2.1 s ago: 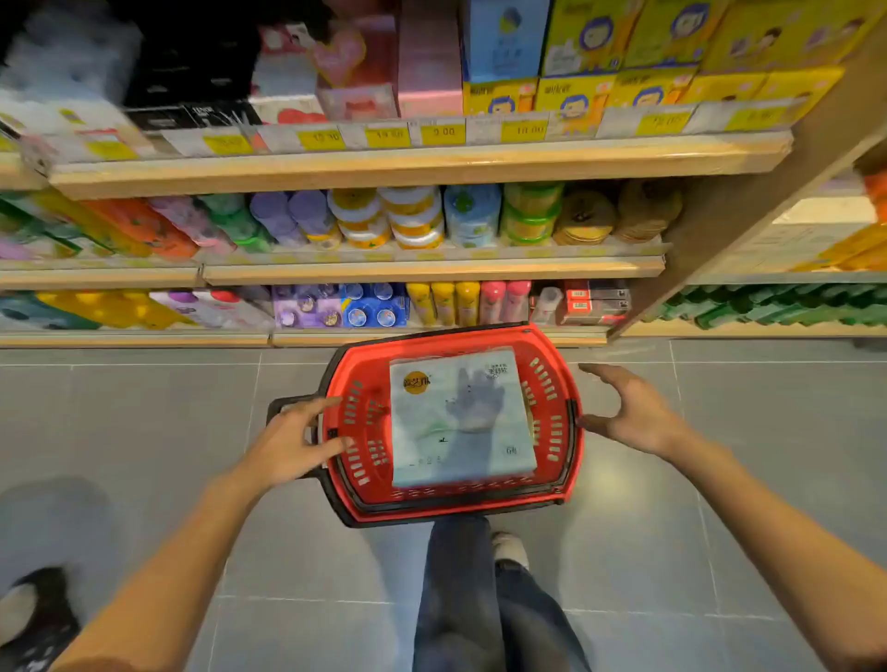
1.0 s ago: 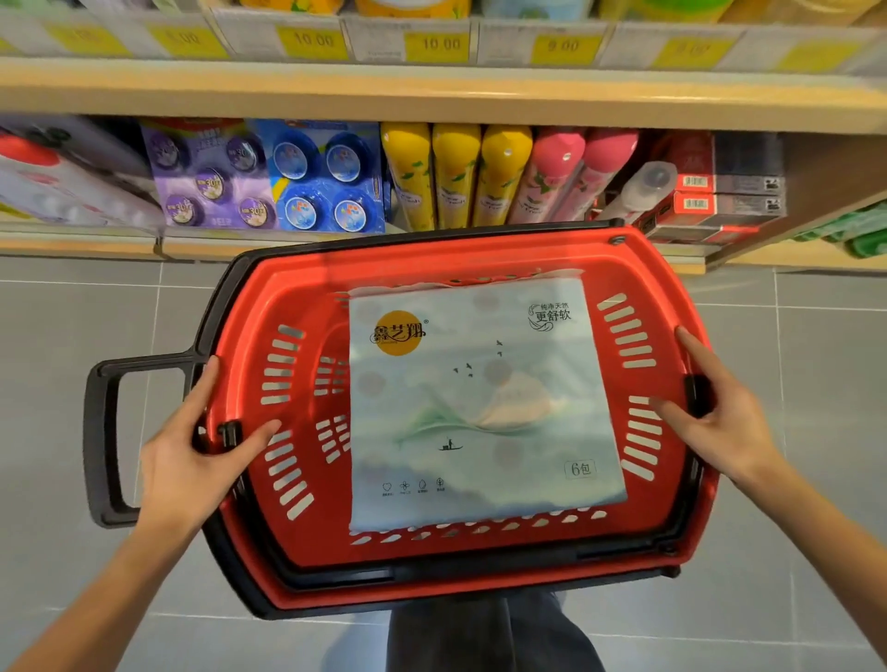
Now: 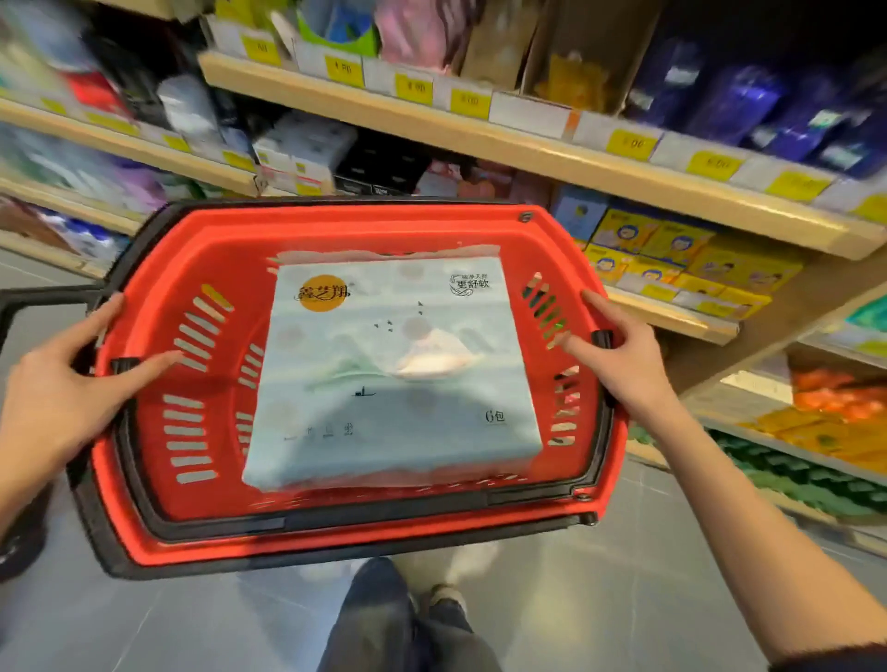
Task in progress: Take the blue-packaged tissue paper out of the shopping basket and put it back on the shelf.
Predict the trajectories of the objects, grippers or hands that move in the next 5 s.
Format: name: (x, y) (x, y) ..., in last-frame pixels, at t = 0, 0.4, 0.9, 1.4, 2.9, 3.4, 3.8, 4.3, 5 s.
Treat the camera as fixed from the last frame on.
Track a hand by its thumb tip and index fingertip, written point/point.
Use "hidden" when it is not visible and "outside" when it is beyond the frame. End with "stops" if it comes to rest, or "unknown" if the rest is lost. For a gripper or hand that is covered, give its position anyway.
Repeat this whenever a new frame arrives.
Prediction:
red shopping basket: (360, 388) (154, 342) outside outside outside outside outside outside outside
light blue tissue pack: (392, 371) (181, 317) outside outside outside outside outside outside outside
left hand: (148, 352)/(100, 298) outside outside outside outside outside outside outside outside
right hand: (557, 339)/(578, 292) (385, 219)/(406, 157) outside outside outside outside outside outside outside

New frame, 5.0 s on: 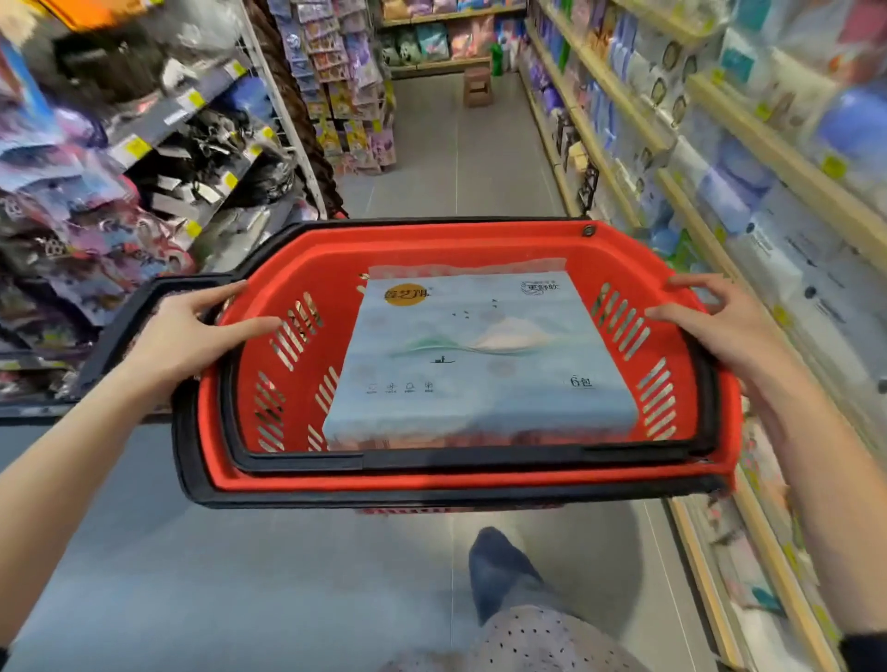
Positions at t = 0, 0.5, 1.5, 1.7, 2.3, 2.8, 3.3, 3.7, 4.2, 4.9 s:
red shopping basket: (464, 363) (439, 262) (535, 259) (548, 277) (563, 329) (572, 372) (579, 382) stops
light blue tissue pack: (475, 352) (444, 213) (540, 191) (563, 205) (583, 265) (594, 325) (602, 331) (603, 326) (601, 334) (627, 261)
left hand: (274, 320)/(251, 277) (311, 185)/(292, 166) (502, 141)/(512, 130) (535, 156)/(547, 146) (570, 226)/(585, 216) (585, 278)/(594, 272) (590, 287)/(602, 279) (585, 303)/(607, 295) (577, 325)/(608, 312) (596, 258)/(631, 238)
right hand: (644, 308)/(661, 279) (550, 188)/(566, 169) (597, 238)/(625, 234) (603, 259)/(634, 256) (596, 312)/(622, 318) (598, 373)/(626, 378) (605, 374)/(634, 389) (598, 360)/(632, 366) (585, 347)/(623, 362) (607, 280)/(657, 283)

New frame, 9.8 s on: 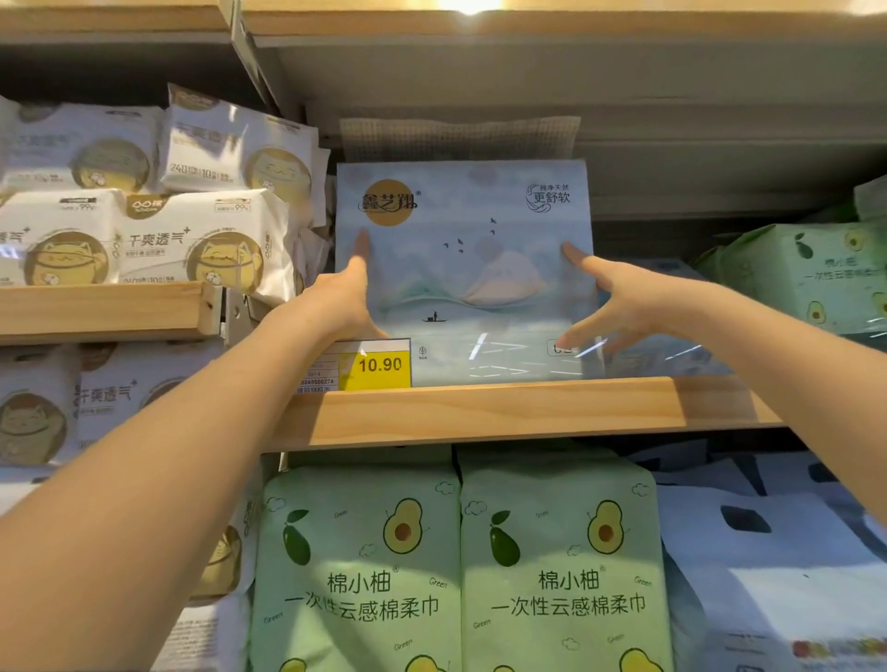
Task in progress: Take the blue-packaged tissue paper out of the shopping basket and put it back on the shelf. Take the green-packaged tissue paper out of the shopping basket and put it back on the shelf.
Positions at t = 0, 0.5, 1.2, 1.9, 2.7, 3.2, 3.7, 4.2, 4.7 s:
light blue tissue pack: (467, 274) (461, 272) (611, 275) stops
left hand: (397, 335)/(355, 226) (392, 300)/(358, 244) (417, 257)/(408, 229) (825, 528)/(653, 382) unknown
right hand: (558, 344)/(562, 244) (569, 322)/(579, 224) (620, 269)/(618, 234) outside unknown

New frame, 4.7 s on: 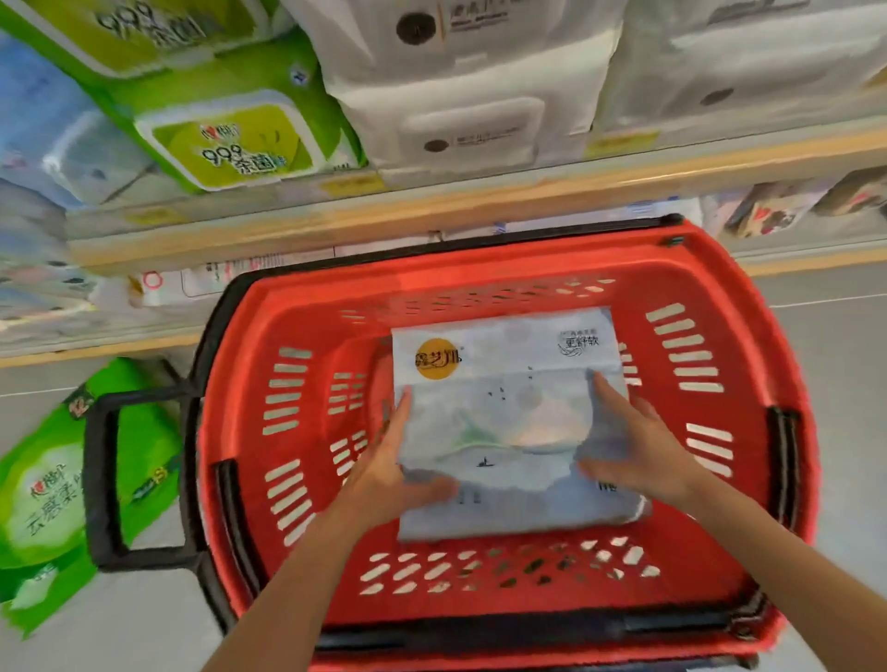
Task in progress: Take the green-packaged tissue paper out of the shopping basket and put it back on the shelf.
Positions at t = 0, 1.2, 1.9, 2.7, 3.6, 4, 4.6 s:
light blue tissue pack: (513, 423) (521, 473) hidden hidden hidden hidden hidden
left hand: (458, 487)/(403, 381) (358, 627)/(273, 361) unknown
right hand: (576, 469)/(597, 369) (672, 599)/(802, 323) unknown

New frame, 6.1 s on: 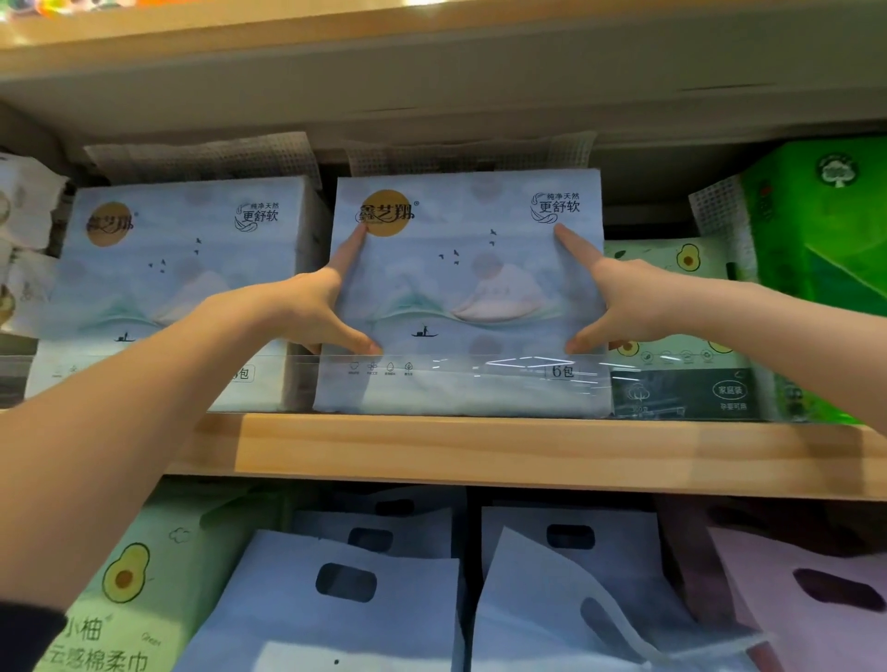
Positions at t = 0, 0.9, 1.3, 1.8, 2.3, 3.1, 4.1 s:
light blue tissue pack: (467, 294) (464, 290) (459, 272) (459, 272) (459, 272) hidden hidden
left hand: (378, 350)/(361, 219) (371, 329)/(344, 206) (359, 312)/(335, 212) (287, 330)/(279, 218) unknown
right hand: (566, 349)/(560, 224) (555, 334)/(569, 214) (564, 313)/(581, 206) (572, 366)/(588, 234) unknown

